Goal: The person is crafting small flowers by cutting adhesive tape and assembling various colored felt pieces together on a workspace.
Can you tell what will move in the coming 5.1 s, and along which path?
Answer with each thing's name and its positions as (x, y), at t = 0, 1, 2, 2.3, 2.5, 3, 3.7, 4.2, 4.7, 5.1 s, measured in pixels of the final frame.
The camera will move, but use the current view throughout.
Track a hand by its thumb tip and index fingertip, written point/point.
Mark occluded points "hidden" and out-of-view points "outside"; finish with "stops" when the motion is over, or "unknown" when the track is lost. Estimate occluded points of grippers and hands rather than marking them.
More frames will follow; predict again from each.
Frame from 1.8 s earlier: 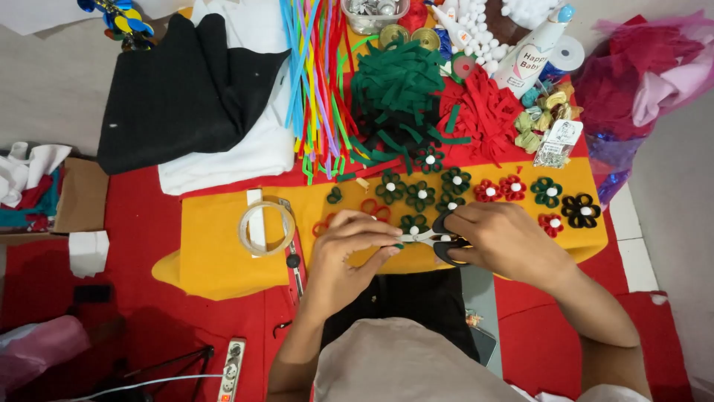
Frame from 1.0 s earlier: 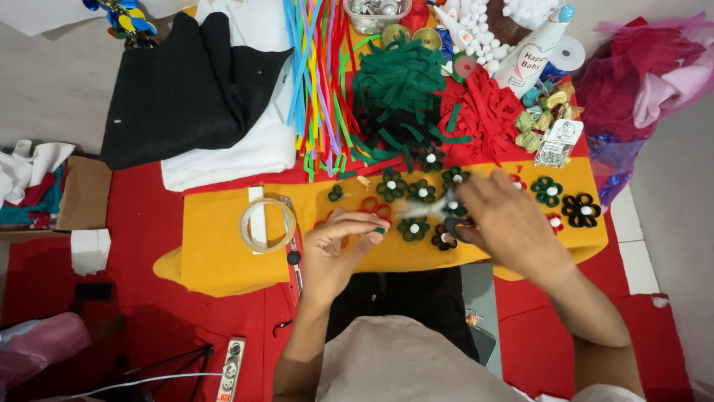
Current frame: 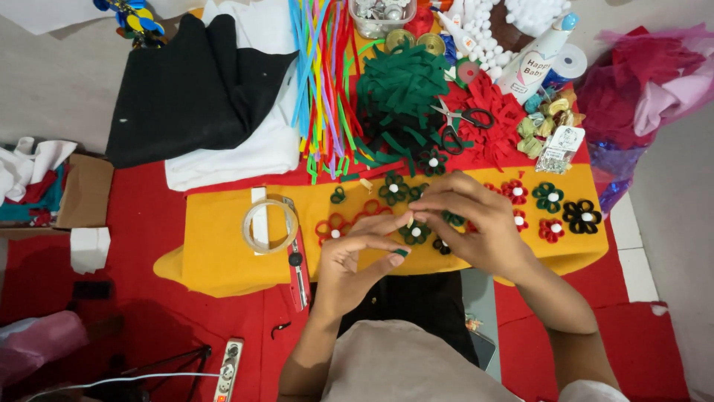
green felt strip: (399, 254) (402, 251) (410, 256) (413, 255) (417, 254) (420, 252) (413, 265) (417, 253) (395, 239) (336, 214)
small piece of tape: (411, 220) (428, 257) (421, 254) (423, 254) (424, 253) hidden hidden hidden hidden hidden
left hand: (412, 259)/(411, 248) (406, 258)/(407, 249) (420, 262)/(422, 252) (422, 258)/(423, 250) (416, 251)/(422, 247) (416, 252)/(419, 248) (422, 268)/(410, 250) (402, 264)/(403, 255) (386, 248)/(389, 240) (333, 218)/(334, 218)
right hand: (418, 212)/(411, 206) (442, 254)/(440, 255) (423, 253)/(426, 247) (427, 252)/(429, 250) (432, 247)/(431, 247) (427, 250)/(425, 248) (425, 256)/(421, 257) (431, 253)/(431, 247) (405, 238)/(404, 236) (389, 210)/(381, 203)

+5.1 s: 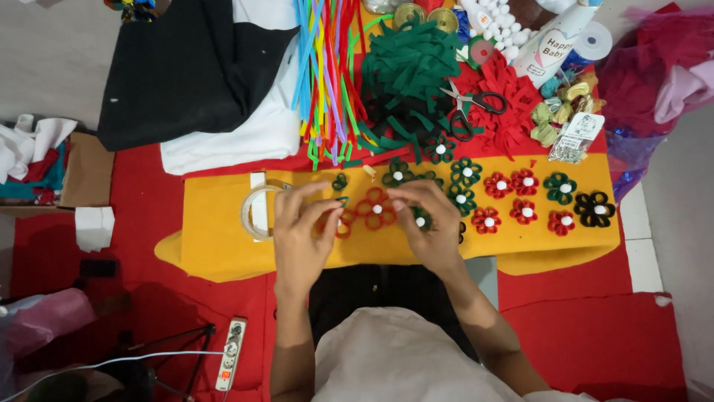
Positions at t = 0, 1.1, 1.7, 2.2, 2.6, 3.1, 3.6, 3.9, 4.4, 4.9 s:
green felt strip: (340, 201) (333, 181) (339, 176) stops
left hand: (337, 206)/(338, 206) (328, 186)/(330, 184) (335, 182)/(338, 181) (338, 183)/(340, 183) (339, 189)/(338, 189) (344, 192)/(341, 186) (352, 194)/(342, 171) (353, 190)/(343, 172) (352, 192)/(346, 170) (349, 191)/(338, 170)
right hand: (396, 198)/(388, 191) (349, 190)/(337, 172) (351, 188)/(354, 174) (356, 192)/(348, 172) (350, 187)/(346, 173) (365, 178)/(366, 171) (359, 176)/(355, 173) (359, 181)/(357, 178) (360, 181)/(358, 172) (369, 167)/(365, 161)

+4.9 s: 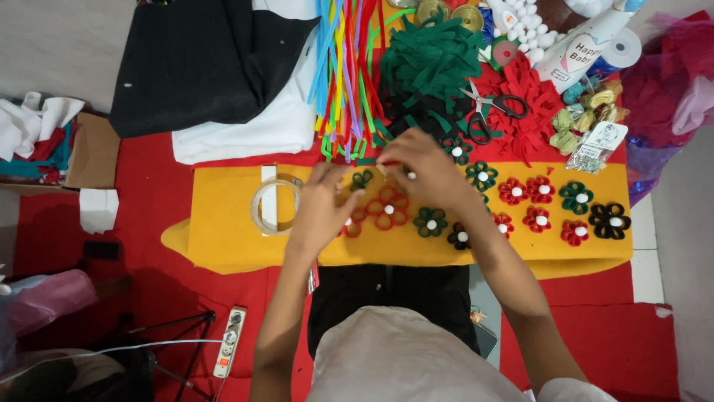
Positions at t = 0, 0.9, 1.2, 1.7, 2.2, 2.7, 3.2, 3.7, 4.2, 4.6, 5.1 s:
green felt strip: hidden hidden hidden (423, 130) (416, 184) (410, 215) (404, 231) (409, 241) (428, 254) (427, 256) (382, 238)
left hand: (363, 193)/(353, 171) (303, 237)/(290, 220) (304, 241)/(290, 224) (311, 235)/(300, 221) (400, 209)/(390, 176) (396, 209)/(393, 202) (381, 219)/(379, 215) (390, 223)/(388, 218) (417, 248)/(421, 238) (422, 249)/(421, 228) (371, 235)/(373, 234)
right hand: (385, 170)/(382, 164) (463, 127)/(460, 109) (442, 127)/(448, 117) (420, 136)/(429, 126) (424, 194)/(419, 184) (419, 222)/(421, 213) (422, 267)/(417, 259) (424, 252)/(428, 253) (438, 237)/(431, 237) (432, 236)/(425, 238) (464, 186)/(463, 189)

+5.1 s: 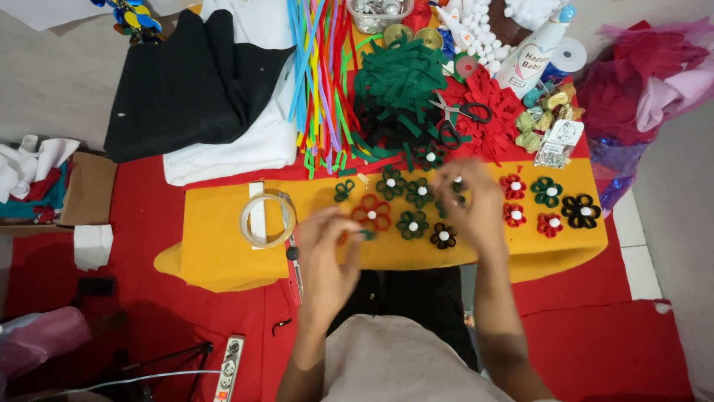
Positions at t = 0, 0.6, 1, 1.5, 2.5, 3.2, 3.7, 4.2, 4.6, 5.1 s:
black-handled scissors: (457, 115) (469, 114) (517, 122) (465, 223) (432, 194) (446, 198) (463, 206) (472, 196) (460, 226) (452, 228)
roll of adhesive tape: (268, 219) (257, 213) (297, 203) (379, 207) (392, 209) (389, 216) (413, 223) (405, 216) (389, 222) (391, 228)
green felt strip: (366, 234) (278, 219) (279, 216) (368, 242) (414, 233) (417, 244) (430, 249) (426, 239) (414, 246) (421, 252)
left hand: (356, 233)/(357, 231) (269, 225)/(271, 221) (269, 217)/(265, 214) (358, 241)/(354, 239) (400, 234)/(402, 238) (399, 245)/(407, 252) (415, 256)/(413, 251) (411, 248)/(411, 244) (399, 253)/(398, 251) (406, 259)/(406, 257)
right hand: (440, 181)/(439, 184) (464, 142)/(485, 119) (490, 144)/(535, 116) (424, 248)/(439, 218) (409, 191)/(419, 193) (414, 203)/(421, 200) (433, 210)/(444, 215) (435, 203)/(435, 198) (437, 274)/(485, 235) (437, 262)/(477, 238)

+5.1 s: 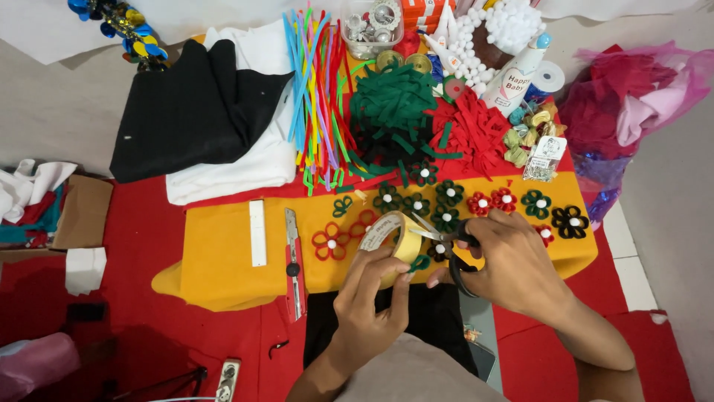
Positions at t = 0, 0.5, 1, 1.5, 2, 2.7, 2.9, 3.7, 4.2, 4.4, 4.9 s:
black-handled scissors: (448, 240) (449, 239) (452, 239) (467, 208) (441, 239) (440, 246) (434, 224) (442, 128) stops
roll of adhesive tape: (392, 240) (392, 241) (389, 244) (265, 226) (277, 231) stops
green felt strip: (419, 264) (419, 265) (415, 270) (295, 235) (399, 242) (412, 248) (404, 229) (392, 242) (406, 252) (394, 239) (403, 239)
small piece of tape: hidden hidden (420, 227) (443, 189) (408, 233) (414, 239) (408, 216) (395, 220) (404, 225) (433, 207) (417, 209)
left hand: (405, 271)/(405, 269) (407, 275)/(406, 270) (404, 277)/(402, 273) (288, 240)/(290, 245) (394, 244)/(390, 243) (407, 246)/(406, 245) (401, 231)/(398, 226) (390, 246)/(382, 239) (406, 254)/(399, 247) (389, 241)/(384, 238) (402, 252)/(392, 227)
right hand: (435, 274)/(472, 249) (437, 269)/(484, 255) (469, 246)/(475, 245) (474, 219)/(482, 226) (454, 252)/(463, 240) (457, 263)/(453, 224) (452, 249)/(447, 204) (434, 152)/(436, 139) (404, 223)/(409, 218) (443, 218)/(440, 204) (410, 243)/(421, 208)

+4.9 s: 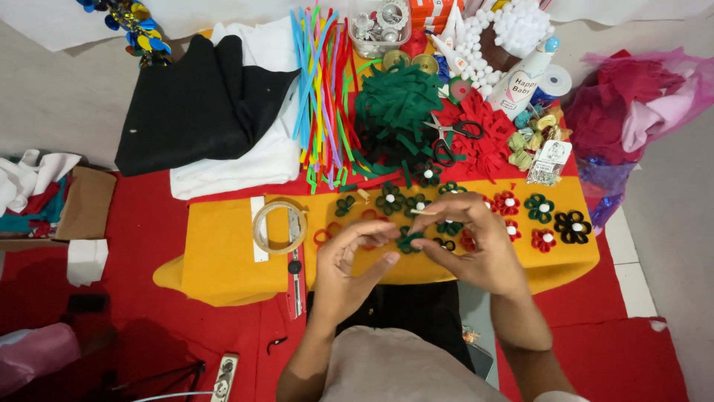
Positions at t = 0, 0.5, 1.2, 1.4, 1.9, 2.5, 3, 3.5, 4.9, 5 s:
green felt strip: (407, 240) (406, 239) (388, 224) (394, 229) (399, 236) (401, 238) (407, 247) (407, 251) (386, 240) (370, 237)
small piece of tape: (422, 211) (425, 205) (417, 240) (409, 238) (413, 235) (415, 244) (422, 254) hidden hidden hidden
left hand: (406, 253)/(396, 227) (406, 247)/(398, 233) (392, 226)/(389, 220) (402, 230)/(399, 223) (410, 239)/(403, 231) (413, 241)/(412, 239) (417, 253)/(416, 245) (418, 259)/(413, 246) (390, 241)/(381, 220) (384, 241)/(380, 228)
right hand: (413, 244)/(426, 209) (408, 242)/(426, 201) (422, 237)/(425, 239) (410, 233)/(412, 237) (413, 230)/(417, 235) (421, 237)/(421, 236) (424, 242)/(426, 242) (421, 247)/(421, 246) (393, 243)/(397, 240) (381, 239)/(384, 236)

